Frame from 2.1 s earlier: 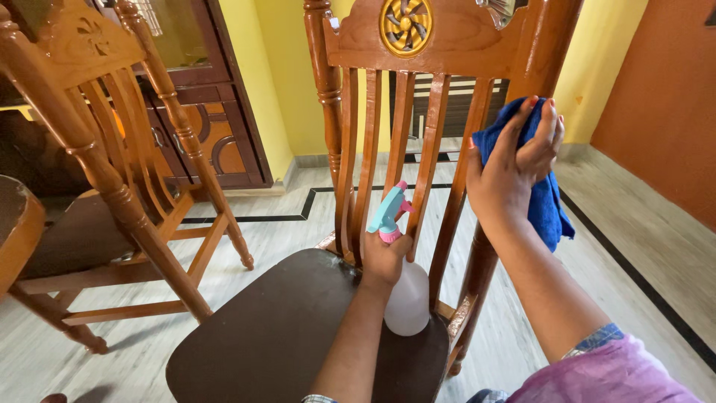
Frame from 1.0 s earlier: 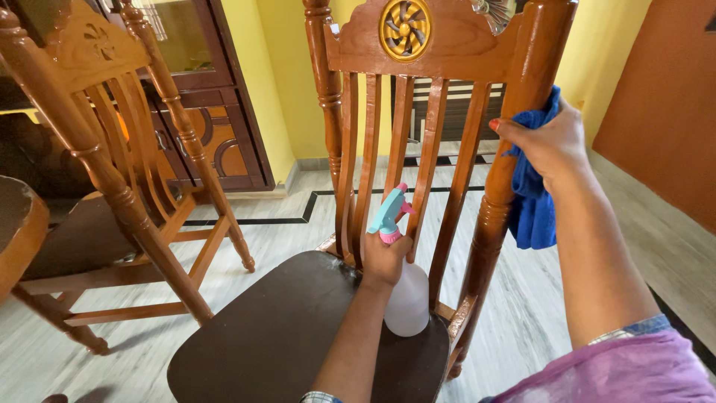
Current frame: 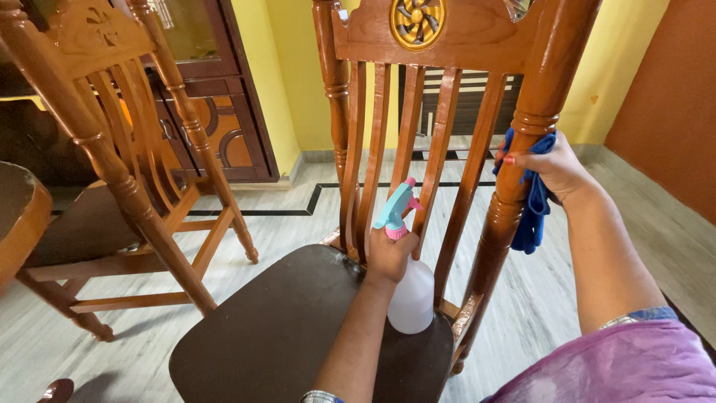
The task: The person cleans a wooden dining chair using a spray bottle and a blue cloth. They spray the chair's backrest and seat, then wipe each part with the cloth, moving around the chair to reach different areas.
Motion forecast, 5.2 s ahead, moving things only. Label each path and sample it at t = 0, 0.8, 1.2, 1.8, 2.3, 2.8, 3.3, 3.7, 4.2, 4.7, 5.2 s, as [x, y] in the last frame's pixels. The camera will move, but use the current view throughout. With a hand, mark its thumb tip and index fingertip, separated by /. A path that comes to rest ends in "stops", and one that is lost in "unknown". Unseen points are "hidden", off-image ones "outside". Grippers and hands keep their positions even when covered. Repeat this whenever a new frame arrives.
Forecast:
spray bottle with blue and pink nozzle: [404, 266] [397, 270] [380, 289] [379, 286] [375, 285] [372, 278] [374, 270] [377, 263] [387, 254] [404, 201] [562, 75]
blue cloth: [533, 193] [516, 192] [513, 198] [526, 192] [527, 185] [526, 184] [543, 192] [547, 192] [546, 166] [588, 132] outside
left hand: [408, 241]/[410, 185] [404, 240]/[400, 194] [385, 258]/[385, 228] [386, 258]/[389, 236] [382, 259]/[384, 246] [381, 262]/[381, 254] [387, 267]/[388, 262] [388, 262]/[394, 246] [393, 256]/[396, 238] [413, 196]/[420, 155] [482, 72]/[495, 39]
right hand: [509, 160]/[508, 142] [498, 148]/[521, 142] [499, 152]/[523, 145] [508, 145]/[534, 133] [508, 139]/[515, 124] [508, 135]/[522, 110] [534, 143]/[537, 126] [539, 144]/[543, 128] [537, 139]/[549, 124] [563, 115]/[581, 91] outside

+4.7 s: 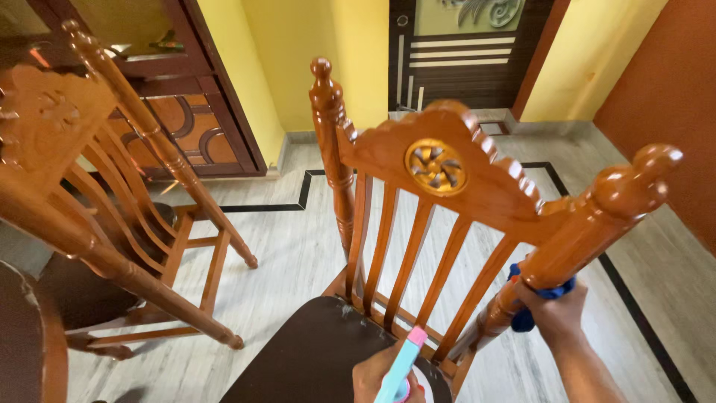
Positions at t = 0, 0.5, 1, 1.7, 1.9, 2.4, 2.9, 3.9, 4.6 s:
spray bottle with blue and pink nozzle: [403, 378] outside outside [532, 402] outside outside outside outside outside
blue cloth: [529, 300] [619, 316] outside [656, 308] [633, 316] outside outside [568, 82] [498, 169]
left hand: [408, 373]/[413, 332] outside/[462, 351] outside/[504, 367] [536, 395]/[538, 326] outside/[547, 336] outside outside/[467, 379] outside/[500, 289] outside/[464, 284]
right hand: [514, 281]/[529, 260] [571, 274]/[601, 234] [668, 182]/[671, 162] [591, 193]/[598, 186] [578, 187]/[585, 197] [594, 209]/[597, 199] [605, 207]/[610, 196] [571, 132]/[536, 58] [431, 202]/[385, 164]

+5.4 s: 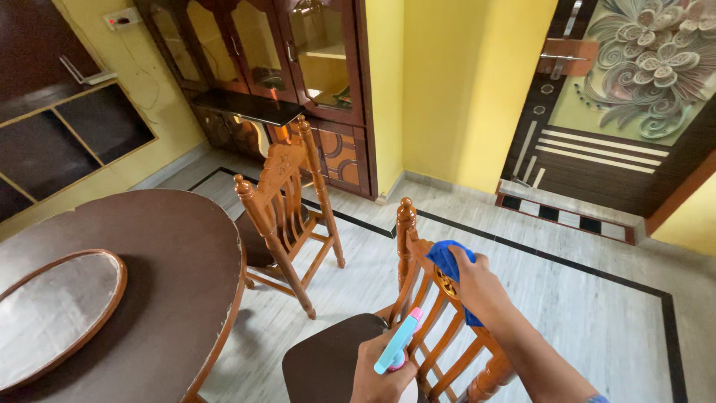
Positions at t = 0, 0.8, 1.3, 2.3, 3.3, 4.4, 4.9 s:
spray bottle with blue and pink nozzle: [398, 357] [402, 357] [394, 360] [391, 380] outside [313, 402] [313, 402]
blue cloth: [452, 264] [489, 303] [473, 286] [464, 292] [381, 331] [410, 297] [409, 289]
wooden dining chair with brown seat: [408, 330] [412, 327] [411, 331] [409, 320] [353, 332] stops
left hand: [408, 364]/[413, 332] [412, 364]/[418, 325] [403, 365]/[407, 325] [402, 381]/[408, 336] outside/[318, 369] [323, 402]/[320, 361] outside/[320, 357]
right hand: [453, 282]/[456, 247] [450, 285]/[458, 259] [446, 265]/[446, 248] [460, 255]/[474, 241] [351, 346]/[377, 303] [411, 281]/[414, 263] [379, 320]/[368, 294]

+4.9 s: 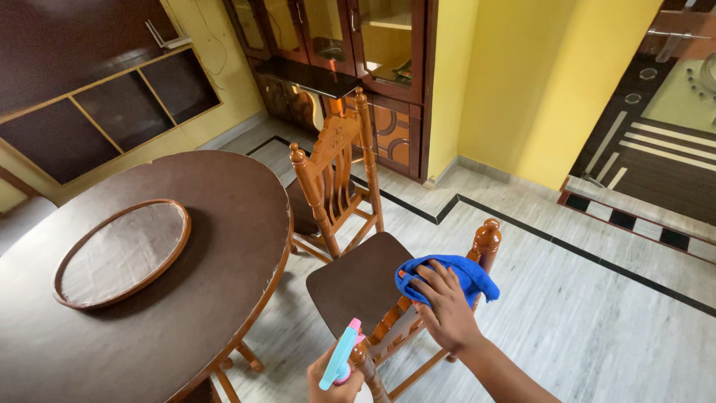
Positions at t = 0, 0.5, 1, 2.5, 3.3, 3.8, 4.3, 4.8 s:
blue cloth: [453, 276] [454, 279] [454, 285] [451, 318] [424, 340] [452, 300] [454, 303] [416, 347]
left hand: [354, 371]/[355, 328] [356, 369]/[355, 329] [353, 363]/[359, 330] [355, 377]/[370, 360] [352, 375]/[371, 349] [358, 375]/[373, 353] [360, 372]/[371, 351] [362, 367]/[376, 340]
right hand: [417, 303]/[410, 275] [456, 272]/[453, 254] [453, 285]/[467, 259] [462, 299]/[465, 291] [409, 333]/[401, 329] [455, 285]/[468, 276] [487, 267]/[464, 267] [430, 318]/[406, 320]

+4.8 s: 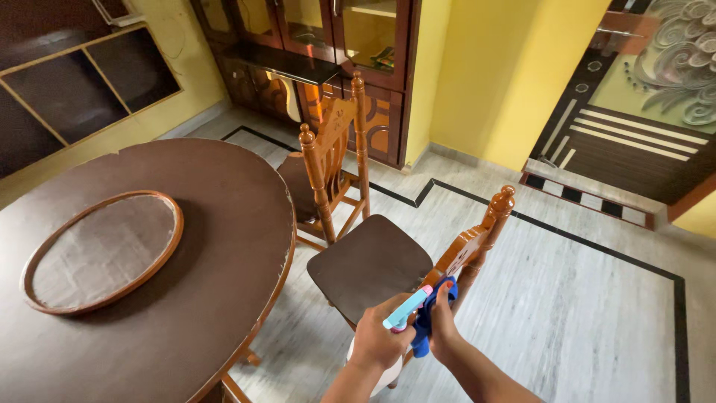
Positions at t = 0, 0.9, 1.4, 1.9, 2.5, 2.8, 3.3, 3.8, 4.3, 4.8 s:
blue cloth: [431, 313] [424, 339] [405, 368] [402, 379] [406, 357] [408, 361] [400, 378] [410, 364] [434, 321] [430, 322]
left hand: [410, 326]/[419, 301] [406, 333]/[419, 315] [401, 333]/[415, 314] [398, 333]/[415, 312] [399, 334]/[416, 315] [405, 335]/[417, 317] [406, 331]/[417, 318] [400, 334]/[417, 316] [396, 335]/[411, 315] [394, 340]/[409, 314]
right hand: [444, 285]/[417, 292] [454, 331]/[426, 314] [443, 323]/[411, 318] [438, 315]/[408, 315] [453, 329]/[421, 314] [447, 328]/[414, 316] [420, 323]/[398, 325] [423, 335]/[417, 329] [445, 309]/[446, 299] [434, 310]/[428, 302]

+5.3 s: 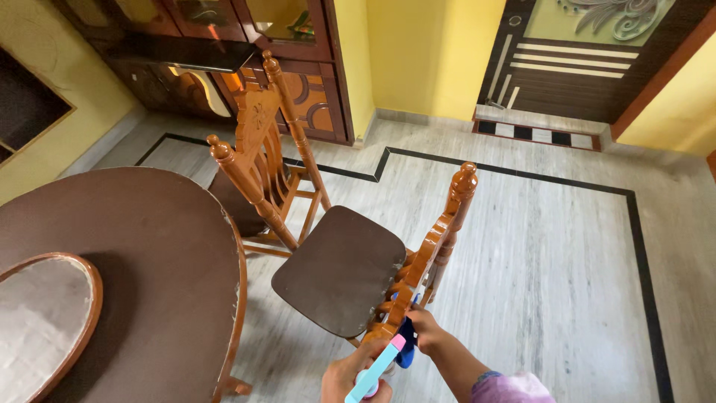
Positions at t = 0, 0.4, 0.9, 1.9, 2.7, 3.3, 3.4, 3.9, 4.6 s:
spray bottle with blue and pink nozzle: [371, 380] [372, 371] [366, 364] [429, 340] [396, 332] [393, 334] [394, 334] [396, 333] [405, 332]
blue cloth: [406, 339] [414, 326] [434, 317] [408, 307] [410, 299] [402, 303] [405, 302] [415, 278] [411, 285]
left hand: [375, 380]/[388, 343] [372, 377]/[382, 345] [384, 364]/[387, 324] [449, 341]/[422, 301] [414, 324]/[392, 294] [411, 328]/[390, 296] [411, 328]/[390, 295] [413, 329]/[392, 295] [420, 333]/[402, 297]
right hand: [401, 312]/[398, 304] [414, 305]/[409, 301] [443, 286]/[431, 284] [407, 293]/[400, 278] [412, 279]/[404, 272] [403, 292]/[395, 286] [410, 295]/[404, 290] [417, 268]/[416, 257] [408, 273]/[410, 267]

